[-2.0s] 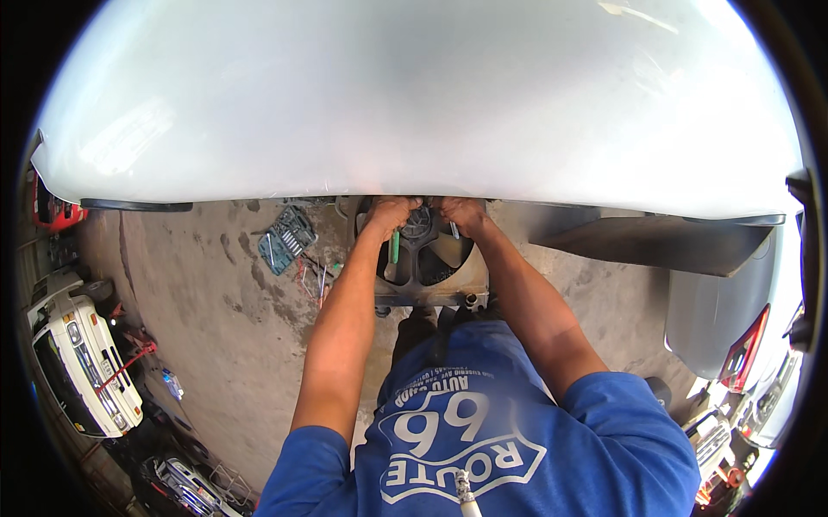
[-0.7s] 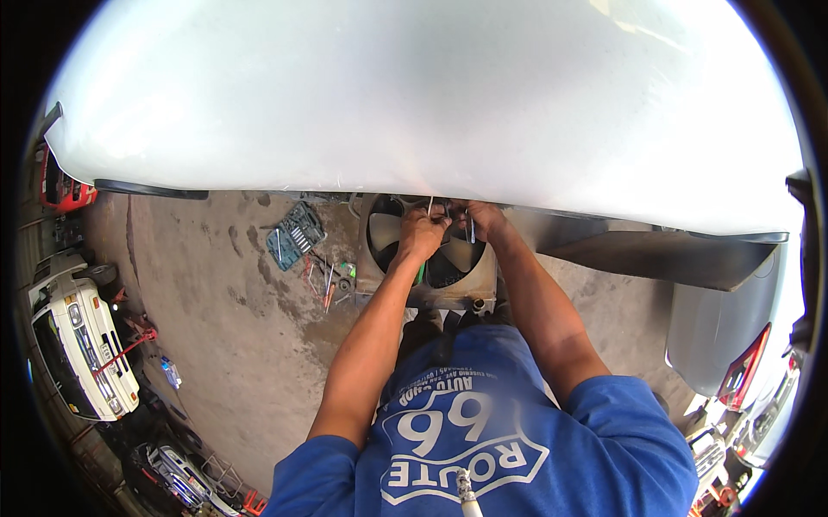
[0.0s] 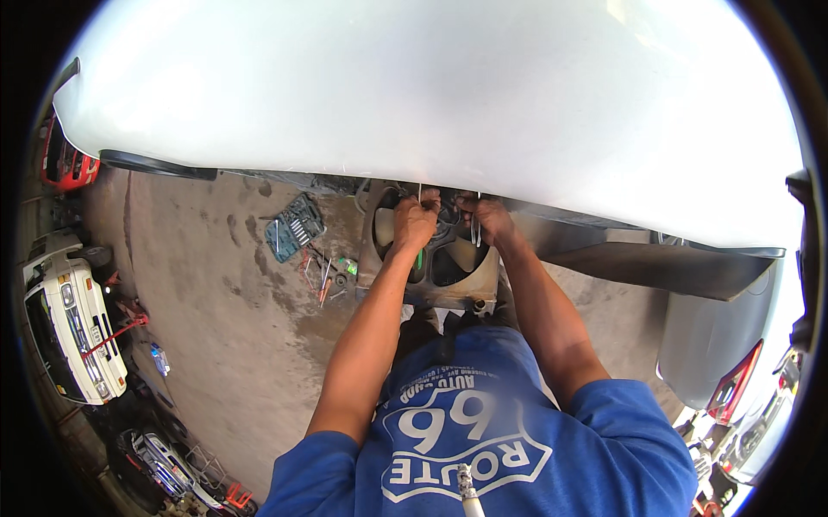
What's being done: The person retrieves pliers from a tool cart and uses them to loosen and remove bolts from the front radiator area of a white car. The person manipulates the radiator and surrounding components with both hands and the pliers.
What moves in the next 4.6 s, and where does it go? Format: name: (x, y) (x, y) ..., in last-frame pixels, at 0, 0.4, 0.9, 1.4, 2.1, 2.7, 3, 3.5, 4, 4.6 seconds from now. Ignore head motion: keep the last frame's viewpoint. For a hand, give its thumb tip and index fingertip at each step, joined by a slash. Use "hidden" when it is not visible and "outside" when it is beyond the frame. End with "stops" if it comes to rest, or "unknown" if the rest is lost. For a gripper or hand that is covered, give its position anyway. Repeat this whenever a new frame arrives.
radiator with cooling fan: (430, 252) (436, 251) (433, 253) (431, 246) (420, 237) (453, 223) (468, 213) stops
green-handled screwdriver: (419, 235) (425, 229) (421, 230) (423, 227) (426, 221) (375, 334) (368, 296) (393, 343) (411, 345) (422, 352)
silver metal pliers: (476, 224) (476, 227) (479, 232) (482, 218) (469, 181) hidden hidden hidden hidden hidden
left hand: (438, 201)/(437, 200) (447, 188)/(446, 191) (445, 196)/(441, 193) (455, 189)/(451, 181) (430, 215)/(420, 203) (369, 314)/(367, 311) (368, 287)/(366, 283) (392, 332)/(393, 330) (403, 330)/(400, 328) (409, 334)/(417, 335)
right hand: (455, 200)/(456, 199) (455, 204)/(459, 196) (458, 201)/(463, 195) (460, 202)/(462, 200) (469, 188)/(468, 170) (429, 142)/(430, 132) (436, 117)/(434, 110) stops

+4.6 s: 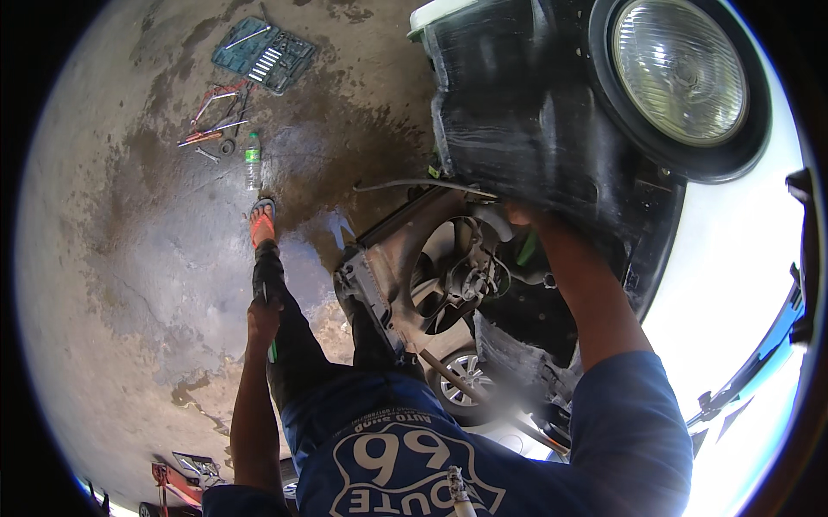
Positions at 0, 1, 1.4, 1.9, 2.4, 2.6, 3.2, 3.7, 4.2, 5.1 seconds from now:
green-handled screwdriver: (269, 326) (269, 330) (269, 331) (324, 316) hidden hidden hidden hidden hidden hidden
silver metal pliers: hidden hidden hidden hidden hidden hidden (497, 213) (503, 213) (504, 214) (512, 223)
left hand: (273, 298)/(273, 303) (273, 298)/(273, 301) (273, 300)/(274, 300) (342, 269)/(326, 253) (366, 275)/(346, 261) stops
right hand: (514, 208)/(512, 200) (509, 207)/(507, 199) (510, 210)/(507, 201) (509, 212)/(506, 203) (509, 217)/(507, 210) (509, 223)/(507, 214) (512, 227)/(512, 221) (511, 222)/(516, 215) (522, 223)/(522, 217) (516, 237)/(520, 235)

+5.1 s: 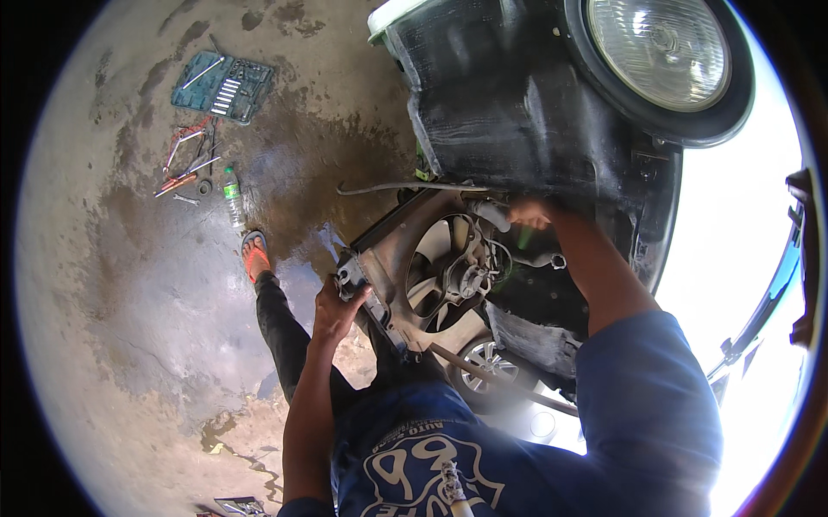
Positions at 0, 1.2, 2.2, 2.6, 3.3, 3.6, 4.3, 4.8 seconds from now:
radiator with cooling fan: (427, 269) (490, 257) (423, 277) (440, 262) (439, 270) (439, 270) (425, 270) (426, 266)
green-handled screwdriver: hidden hidden (342, 359) (333, 363) (359, 357) (402, 343) (370, 312) (351, 293)
silver metal pliers: (505, 208) (440, 303) (334, 302) (366, 300) (382, 287) (398, 282) (316, 254) (323, 250)
left hand: (370, 288)/(349, 277) (469, 310)/(443, 267) (336, 301)/(337, 290) (359, 304)/(368, 312) (377, 296)/(389, 300) (389, 281)/(400, 292) (346, 253)/(314, 251) (348, 254)/(324, 248)
right hand: (511, 222)/(514, 219) (466, 325)/(449, 293) (432, 241)/(436, 238) (404, 306)/(405, 300) (421, 285)/(426, 282) (409, 311)/(413, 306) (475, 206)/(483, 195) (459, 195)/(474, 209)

